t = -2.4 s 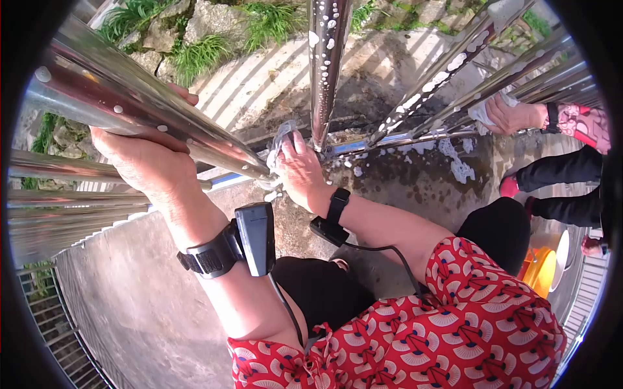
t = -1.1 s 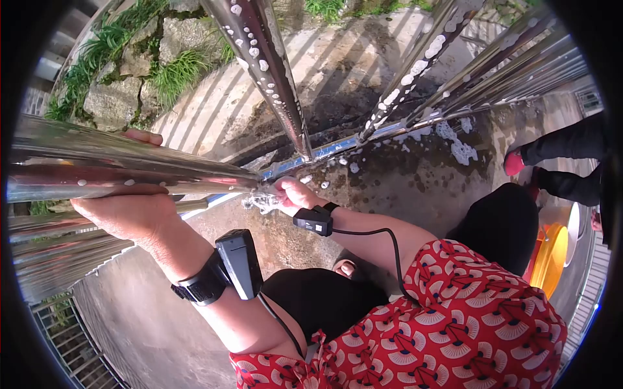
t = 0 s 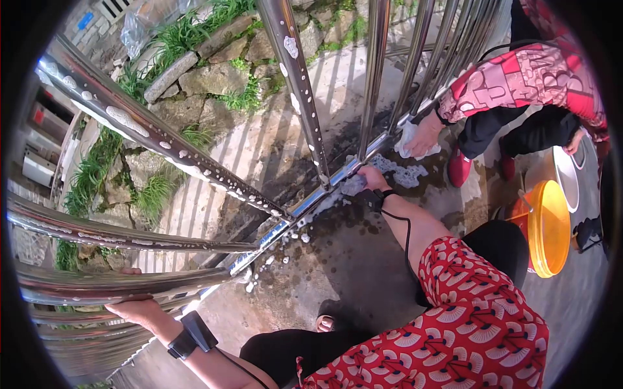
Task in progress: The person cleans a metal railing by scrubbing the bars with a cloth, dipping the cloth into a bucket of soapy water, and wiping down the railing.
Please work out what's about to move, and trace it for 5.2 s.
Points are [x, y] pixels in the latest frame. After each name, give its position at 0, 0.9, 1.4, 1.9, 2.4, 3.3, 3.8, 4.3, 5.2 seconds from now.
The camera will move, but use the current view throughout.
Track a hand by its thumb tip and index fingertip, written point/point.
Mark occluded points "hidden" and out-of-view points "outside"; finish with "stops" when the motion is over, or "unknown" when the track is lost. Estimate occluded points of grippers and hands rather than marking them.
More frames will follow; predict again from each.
grey cloth with steel scourer: [354, 183] [270, 258] [260, 222] [157, 204] hidden [194, 243] [270, 242] [336, 238] hidden
right hand: [355, 170]/[351, 168] [274, 244]/[268, 245] [257, 226]/[258, 217] [144, 208]/[147, 175] unknown

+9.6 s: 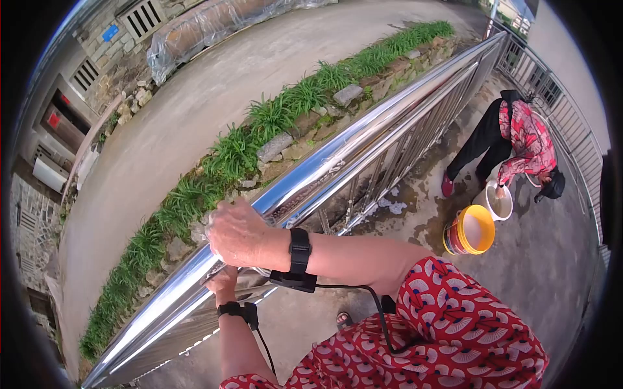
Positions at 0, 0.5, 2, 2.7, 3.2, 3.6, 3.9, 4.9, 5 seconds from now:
grey cloth with steel scourer: [204, 230] [392, 104] [334, 164] [361, 145] [281, 196] [183, 276] [139, 310] [123, 345] [126, 340]
left hand: [233, 257]/[220, 252] [236, 257]/[224, 256] [231, 254]/[217, 251] [237, 253]/[231, 253] [241, 249]/[239, 241] [173, 311]/[173, 312] [161, 319]/[157, 314] [161, 314]/[151, 310] [151, 319]/[147, 311]
right hand: [225, 241]/[228, 237] [381, 96]/[383, 93] [304, 156]/[315, 154] [337, 122]/[333, 118] [248, 188]/[260, 190] [163, 269]/[181, 271] [130, 305]/[142, 309] [118, 347]/[112, 333] [123, 340]/[115, 328]

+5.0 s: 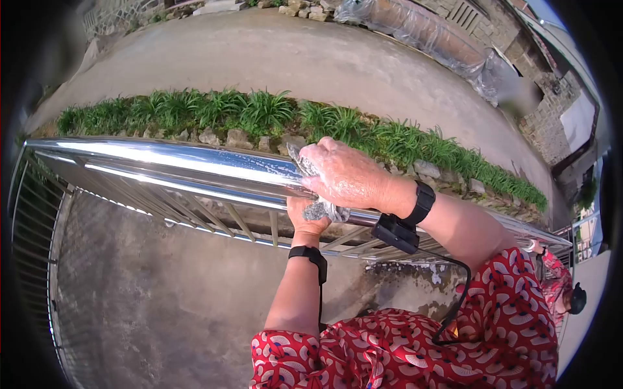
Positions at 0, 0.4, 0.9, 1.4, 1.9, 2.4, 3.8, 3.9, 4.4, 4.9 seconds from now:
grey cloth with steel scourer: [313, 185] [470, 221] [510, 227] [477, 197] [488, 213] [480, 225] [440, 225] [419, 223] [226, 198] [149, 207]
left hand: [337, 193]/[330, 178] [317, 194]/[308, 193] [305, 193]/[292, 185] [323, 190]/[306, 183] [327, 187]/[308, 188] [330, 190]/[313, 195] [319, 185]/[305, 187] [314, 185]/[303, 185] [194, 184]/[192, 177] [199, 198]/[194, 189]
right hand: [312, 180]/[310, 153] [479, 204]/[477, 195] [520, 216]/[518, 213] [467, 212]/[472, 208] [474, 213]/[490, 217] [488, 231]/[486, 222] [460, 221]/[465, 212] [442, 214]/[444, 205] [244, 179]/[235, 172] [160, 187]/[161, 181]

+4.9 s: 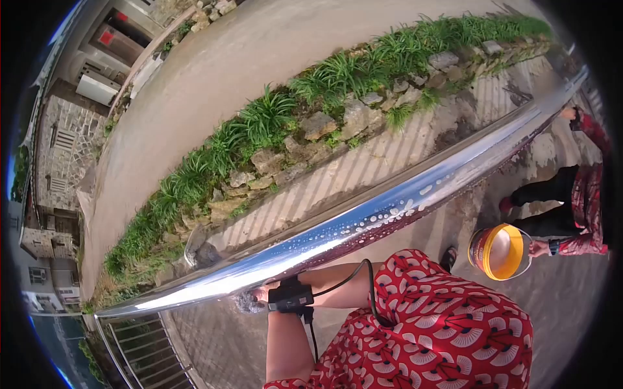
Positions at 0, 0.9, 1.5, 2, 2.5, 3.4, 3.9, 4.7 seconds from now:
grey cloth with steel scourer: [247, 300] [516, 125] [399, 194] [480, 147] [522, 119] [384, 210] [291, 257] [427, 204]
left hand: [282, 254]/[271, 250] [313, 206]/[305, 219] [313, 211]/[313, 220] [311, 216]/[313, 227] [310, 222]/[314, 229] [269, 323]/[269, 318] [267, 305]/[269, 305] [259, 242]/[236, 241]
right hand: [243, 277]/[239, 269] [529, 111]/[528, 109] [406, 172]/[414, 173] [481, 142]/[483, 147] [521, 118]/[521, 118] [229, 280]/[232, 274] [265, 241]/[256, 231] [441, 157]/[434, 143]

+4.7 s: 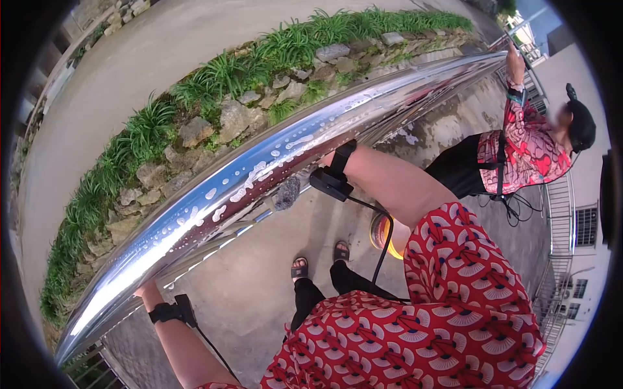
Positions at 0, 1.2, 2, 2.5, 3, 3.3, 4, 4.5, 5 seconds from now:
grey cloth with steel scourer: [286, 193] [415, 99] [385, 117] [370, 124] [357, 122] [353, 130] [305, 162] [338, 161] [318, 167]
left hand: [142, 256]/[123, 258] [230, 174]/[218, 190] [221, 185]/[214, 197] [227, 178]/[219, 196] [221, 181]/[213, 195] [229, 183]/[220, 195] [216, 193]/[207, 191] [199, 227]/[198, 209] [227, 206]/[219, 197]
right hand: [296, 141]/[289, 128] [420, 101]/[422, 99] [406, 103]/[394, 95] [384, 118]/[375, 117] [375, 104]/[362, 97] [382, 115]/[369, 107] [320, 147]/[319, 147] [355, 131]/[339, 124] [319, 126]/[304, 128]

